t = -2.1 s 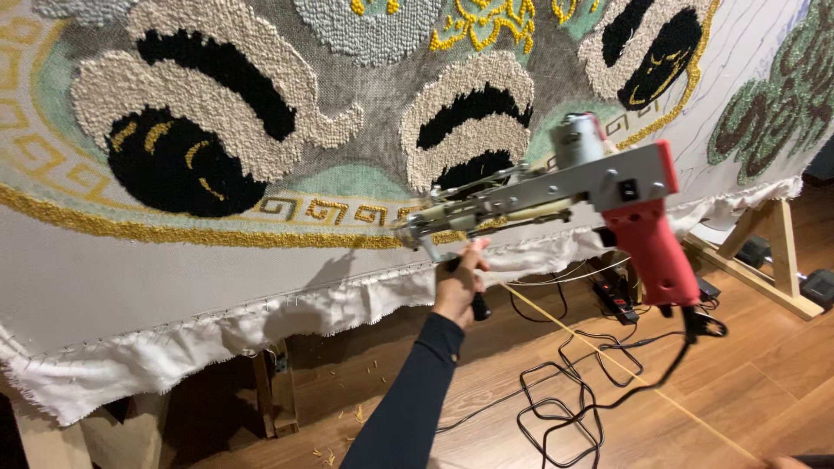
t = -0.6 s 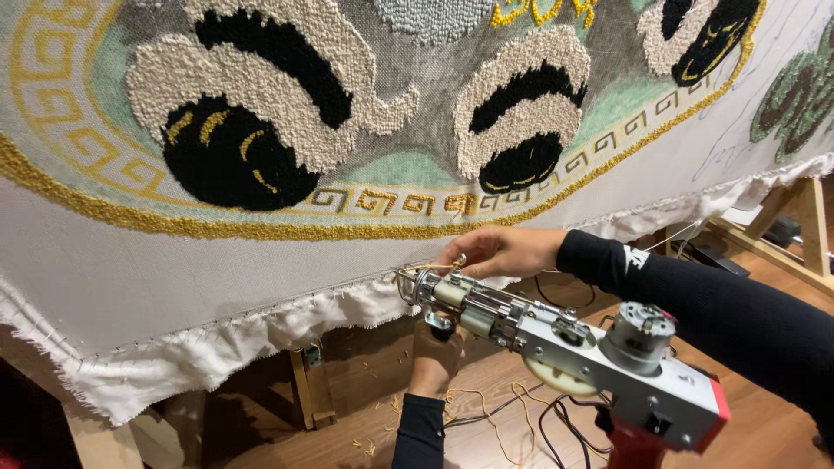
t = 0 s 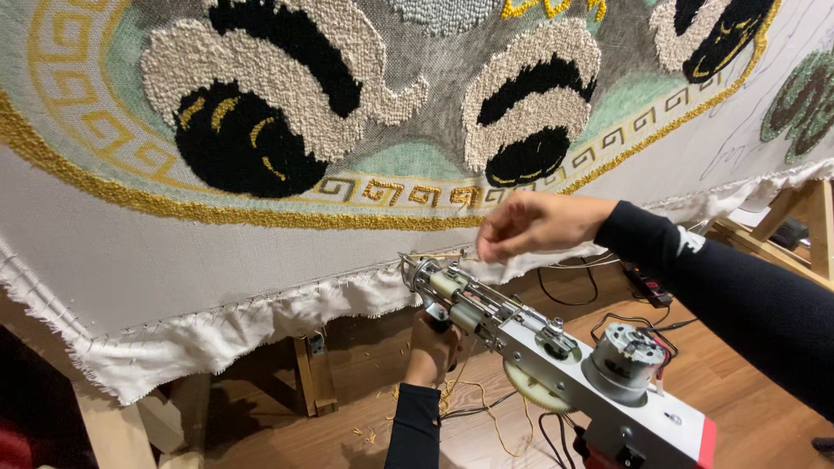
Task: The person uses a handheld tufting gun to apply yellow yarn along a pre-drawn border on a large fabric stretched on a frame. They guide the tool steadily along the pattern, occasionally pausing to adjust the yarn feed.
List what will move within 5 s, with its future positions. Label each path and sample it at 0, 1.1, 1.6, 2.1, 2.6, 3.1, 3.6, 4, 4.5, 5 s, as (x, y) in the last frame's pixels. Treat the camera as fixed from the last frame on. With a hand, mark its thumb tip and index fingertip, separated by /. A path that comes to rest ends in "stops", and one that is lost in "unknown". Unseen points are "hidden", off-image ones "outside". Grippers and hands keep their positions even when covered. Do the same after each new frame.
tufting gun with red handle: (573, 380) (613, 283) (636, 281) (614, 272) (610, 271) (603, 265) (575, 270) stops
yellow yarn strand: (467, 258) (515, 414) (487, 359) (474, 343) (477, 343) (479, 343) (476, 331) (478, 333) (486, 340) (487, 335)
left hand: (456, 319)/(456, 325) (498, 279)/(491, 286) (513, 280)/(509, 282) (496, 283)/(487, 284) (502, 280)/(489, 283) (498, 276)/(480, 279) (472, 260)/(458, 265) (463, 250)/(454, 263) (463, 250)/(453, 259) (466, 250)/(455, 256)
right hand: (489, 257)/(483, 262) (665, 322)/(613, 325) (659, 325)/(641, 334) (638, 317)/(632, 322) (633, 313)/(626, 317) (618, 307)/(614, 315) (580, 315)/(588, 325) (570, 310)/(572, 322) (572, 310)/(574, 320) (577, 312)/(577, 319)

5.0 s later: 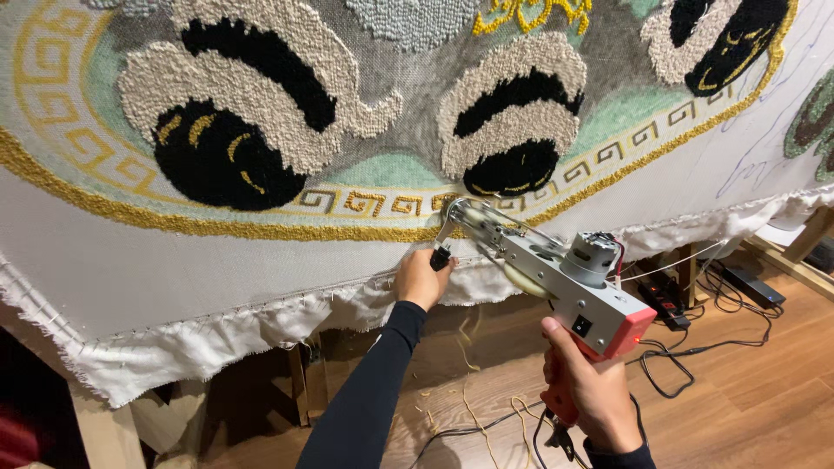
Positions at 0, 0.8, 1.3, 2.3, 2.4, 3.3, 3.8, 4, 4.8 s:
tufting gun with red handle: (558, 283) (610, 285) (625, 271) (631, 275) (631, 276) (625, 293) (615, 303) (602, 304) (614, 295)
yellow yarn strand: (464, 345) (497, 334) (514, 326) (527, 326) (528, 326) (521, 334) (521, 342) (515, 340) (505, 345)
left hand: (455, 260)/(444, 265) (514, 274)/(512, 275) (491, 252)/(469, 232) (442, 225)/(436, 226) (441, 231)/(434, 231) (432, 216)/(438, 179) (472, 262)/(453, 244) (496, 294)/(475, 268) (512, 291)/(512, 297)
right hand: (551, 325)/(553, 332) (631, 339)/(609, 342) (646, 333)/(628, 338) (650, 336)/(622, 337) (650, 337)/(623, 338) (640, 349)/(613, 352) (634, 360)/(607, 364) (621, 360)/(593, 365) (643, 350)/(618, 352)

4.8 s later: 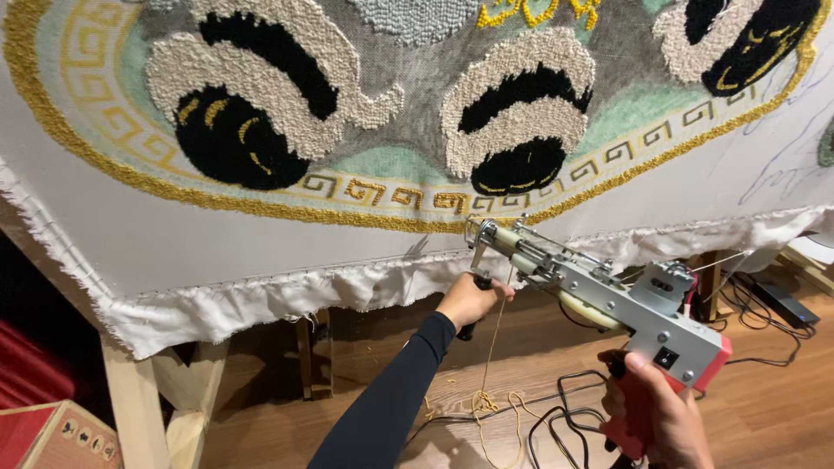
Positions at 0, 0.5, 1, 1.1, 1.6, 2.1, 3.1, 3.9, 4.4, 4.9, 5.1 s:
tufting gun with red handle: (610, 301) (626, 304) (616, 298) (615, 297) (609, 294) (616, 300) (608, 291) (575, 289) stops
yellow yarn strand: (494, 341) (508, 346) (506, 343) (505, 343) (500, 341) (505, 342) (503, 341) (494, 333) (492, 340) (478, 334) (486, 332)
left hand: (509, 289)/(509, 296) (535, 287)/(524, 295) (531, 284)/(516, 295) (530, 284)/(516, 295) (523, 279)/(510, 288) (529, 284)/(515, 295) (518, 275)/(503, 285) (469, 263)/(455, 266) (467, 261)/(454, 257) (468, 254)/(458, 252) (469, 252)/(458, 252)
right hand: (631, 358)/(608, 359) (639, 357)/(625, 360) (628, 349)/(617, 355) (627, 347)/(614, 353) (613, 340)/(604, 344) (628, 349)/(625, 358) (608, 334)/(604, 339) (569, 330)/(572, 336) (560, 327)/(562, 336) stops

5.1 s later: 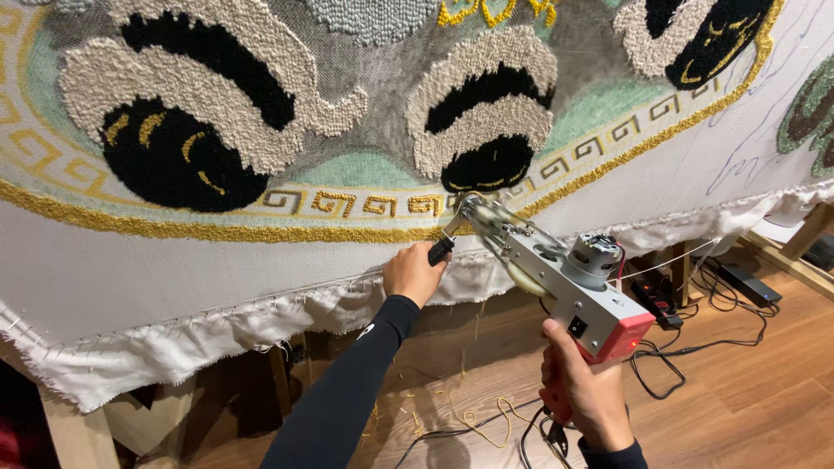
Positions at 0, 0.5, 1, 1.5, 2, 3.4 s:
tufting gun with red handle: (555, 283) (560, 284) (615, 291) (627, 295) (605, 294) (568, 284)
yellow yarn strand: (474, 339) (467, 341) (497, 346) (510, 348) (488, 350) (489, 336)
left hand: (449, 257)/(437, 257) (453, 258)/(438, 260) (522, 275)/(514, 263) (529, 279)/(530, 279) (510, 289)/(513, 294) (483, 264)/(479, 270)
right hand: (550, 326)/(551, 336) (556, 329)/(556, 340) (633, 351)/(611, 351) (648, 353)/(625, 353) (623, 347)/(605, 353) (568, 328)/(563, 340)

